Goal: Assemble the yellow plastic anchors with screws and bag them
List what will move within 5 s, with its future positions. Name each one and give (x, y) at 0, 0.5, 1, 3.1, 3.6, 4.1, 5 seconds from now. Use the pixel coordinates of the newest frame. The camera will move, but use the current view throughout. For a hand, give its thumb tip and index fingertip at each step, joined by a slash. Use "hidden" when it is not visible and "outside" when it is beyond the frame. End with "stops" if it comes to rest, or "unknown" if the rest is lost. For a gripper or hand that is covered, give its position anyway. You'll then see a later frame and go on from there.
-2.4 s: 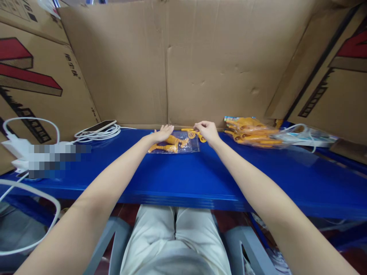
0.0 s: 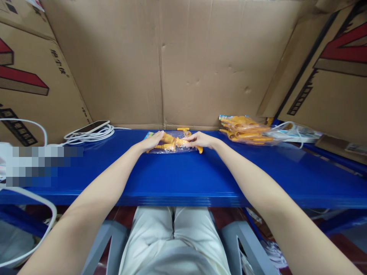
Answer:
yellow plastic anchor: (185, 130) (185, 130) (185, 130) (201, 138) (193, 140) (184, 141) (181, 145)
right hand: (185, 147)/(182, 144) (178, 147)/(174, 144) (188, 142)/(187, 142) (207, 142)/(205, 140) (198, 143)/(197, 141) (188, 144)/(185, 143) (182, 148)/(182, 146)

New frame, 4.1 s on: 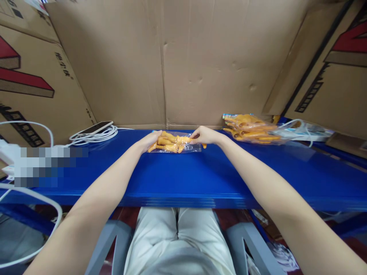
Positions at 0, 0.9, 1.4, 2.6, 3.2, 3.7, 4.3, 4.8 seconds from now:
clear plastic bag of yellow parts: (172, 143) (175, 145) (174, 145) (170, 145) (173, 144) (188, 150) (187, 153) (186, 154)
left hand: (165, 130)/(172, 136) (175, 139)/(175, 135) (177, 136)/(177, 138) (163, 134)/(163, 134) (165, 137)/(164, 138) (175, 136)/(173, 139) (176, 138)/(171, 138) (172, 139)/(171, 136)
right hand: (191, 144)/(188, 143) (185, 148)/(185, 146) (177, 146)/(178, 147) (182, 141)/(180, 139) (187, 135)/(190, 137) (201, 133)/(207, 135) (196, 135)/(196, 134) (200, 140)/(199, 138)

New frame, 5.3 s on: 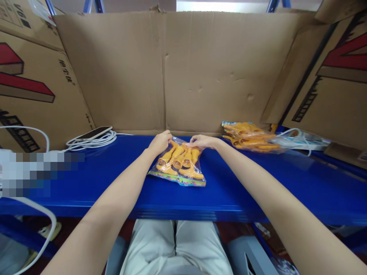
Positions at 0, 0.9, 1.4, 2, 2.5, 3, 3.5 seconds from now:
clear plastic bag of yellow parts: (179, 163) (243, 112) (247, 124) (251, 125) stops
left hand: (166, 141)/(170, 145) (165, 135)/(170, 132) (167, 139)/(173, 134) (172, 148)/(175, 147) (159, 143)/(157, 138) (107, 142)/(89, 136) (125, 138)/(120, 131)
right hand: (185, 146)/(190, 146) (252, 113)/(251, 112) (251, 124)/(264, 116) (210, 139)/(208, 134) (201, 147)/(199, 144) stops

